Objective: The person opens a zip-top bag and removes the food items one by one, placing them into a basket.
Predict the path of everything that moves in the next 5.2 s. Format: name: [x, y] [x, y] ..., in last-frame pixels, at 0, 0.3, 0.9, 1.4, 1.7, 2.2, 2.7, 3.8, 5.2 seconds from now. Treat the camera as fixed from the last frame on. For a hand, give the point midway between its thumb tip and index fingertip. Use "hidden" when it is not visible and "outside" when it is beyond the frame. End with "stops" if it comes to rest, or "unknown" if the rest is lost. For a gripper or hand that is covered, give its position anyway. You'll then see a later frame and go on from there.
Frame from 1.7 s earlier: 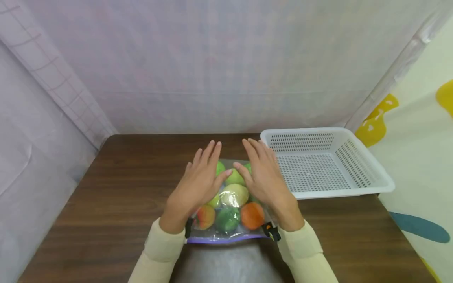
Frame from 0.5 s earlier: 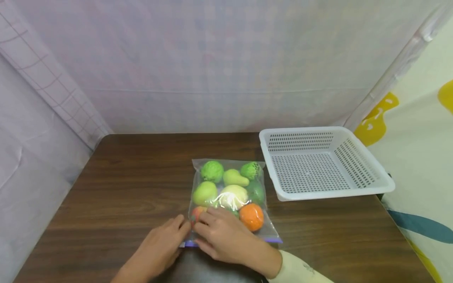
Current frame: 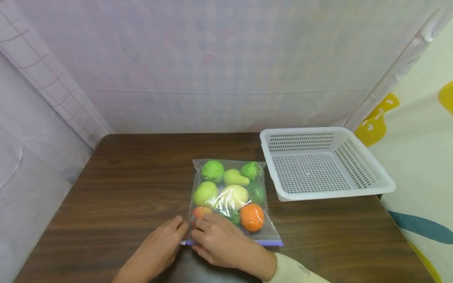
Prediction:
clear zip-top bag with purple seal: [230, 201] [229, 202] [230, 197] [230, 192] [231, 186] [233, 182] [234, 179] [235, 178] [226, 175]
orange: [252, 217] [252, 217] [252, 217] [252, 217] [254, 205] [257, 200] [258, 199] [262, 195] hidden
left hand: [181, 235] [180, 236] [177, 222] [180, 204] [186, 193] [191, 182] [194, 178] [193, 175] [182, 169]
right hand: [194, 242] [194, 242] [187, 223] [185, 203] [190, 192] [196, 180] [198, 178] [203, 175] [209, 173]

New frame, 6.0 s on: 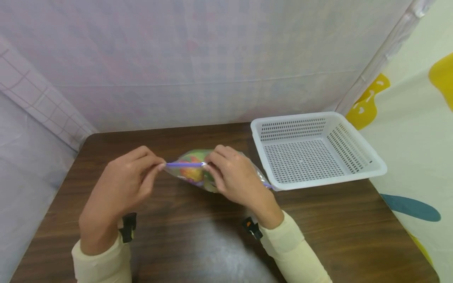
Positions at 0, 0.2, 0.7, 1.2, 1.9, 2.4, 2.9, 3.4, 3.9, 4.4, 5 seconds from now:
clear zip-top bag with purple seal: [212, 170] [212, 170] [211, 168] [210, 167] [209, 166] [208, 164] [207, 161] stops
dark green avocado: hidden hidden [211, 167] [210, 163] [210, 160] [209, 158] [206, 156] [206, 157] [205, 158] [210, 158] [211, 157]
orange: hidden hidden hidden [223, 170] [229, 166] [230, 163] [229, 160] [229, 161] [229, 160] [231, 159] [232, 158]
left hand: [162, 165] [160, 164] [158, 163] [157, 163] [157, 163] [155, 162] [153, 162] [151, 163] [149, 165] stops
right hand: [204, 166] [205, 165] [210, 161] [215, 157] [223, 154] [230, 151] [234, 149] [238, 149] [245, 147] [254, 145] [257, 144]

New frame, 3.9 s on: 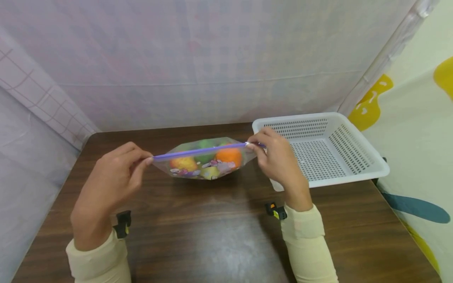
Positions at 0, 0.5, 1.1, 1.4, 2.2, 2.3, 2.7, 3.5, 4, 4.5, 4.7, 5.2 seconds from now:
clear zip-top bag with purple seal: [207, 159] [208, 158] [207, 157] [209, 159] [213, 168] [213, 168] [215, 169] [218, 168] [216, 164] stops
dark green avocado: [205, 153] [209, 152] [211, 151] [211, 156] [228, 176] [228, 176] [228, 176] [228, 176] [228, 176] [228, 176] hidden hidden
orange: [229, 156] [238, 156] [244, 152] [245, 156] stops
left hand: [149, 161] [149, 160] [148, 163] [158, 168] [216, 186] [218, 184] [212, 175] [214, 155] [213, 149] stops
right hand: [246, 145] [254, 143] [258, 142] [257, 143] [251, 149] [251, 148] [252, 149] [252, 153] [213, 170] [208, 173] [206, 176] [210, 182]

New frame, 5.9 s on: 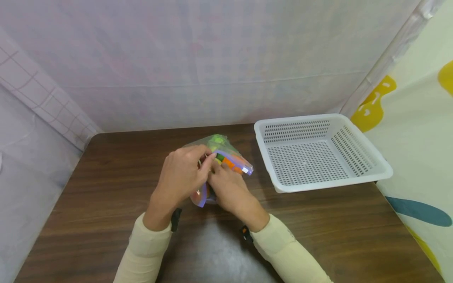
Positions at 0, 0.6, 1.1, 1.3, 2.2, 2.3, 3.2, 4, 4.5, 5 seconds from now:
dark green avocado: hidden [210, 181] [212, 183] [215, 184] [289, 144] [290, 146] [283, 167] [285, 175] stops
right hand: [210, 180] [208, 178] [209, 183] [211, 186] [286, 143] [286, 145] [279, 167] [277, 167] [279, 141] [236, 152]

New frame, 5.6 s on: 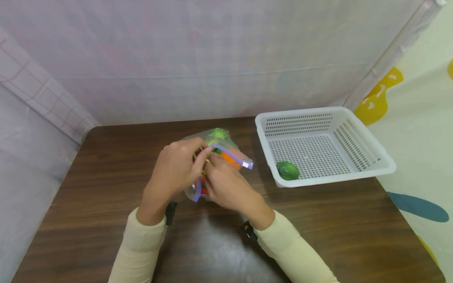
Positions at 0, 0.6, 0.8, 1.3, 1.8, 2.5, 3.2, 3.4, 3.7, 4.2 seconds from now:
orange: [231, 160] hidden hidden hidden hidden [213, 180] [222, 184] [233, 171] [247, 160] [267, 139]
left hand: [206, 152] [213, 157] [217, 159] [220, 162] [220, 162] [213, 158] stops
right hand: [202, 170] [215, 170] [218, 171] [221, 172] [221, 176] [213, 176] [218, 184] [228, 171] [241, 159] [263, 138]

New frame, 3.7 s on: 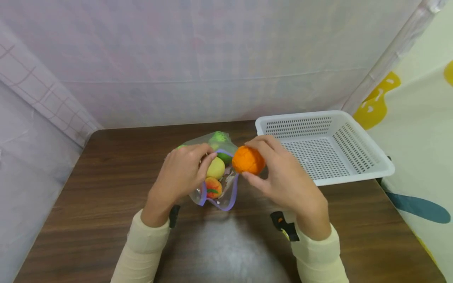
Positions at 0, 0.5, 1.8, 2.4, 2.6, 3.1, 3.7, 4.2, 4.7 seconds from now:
orange: [248, 160] [268, 141] [280, 151] [279, 153] [279, 153] [282, 153] stops
right hand: [242, 161] [263, 140] [277, 151] [275, 153] [274, 152] [272, 143] [229, 162] [205, 185] [201, 193]

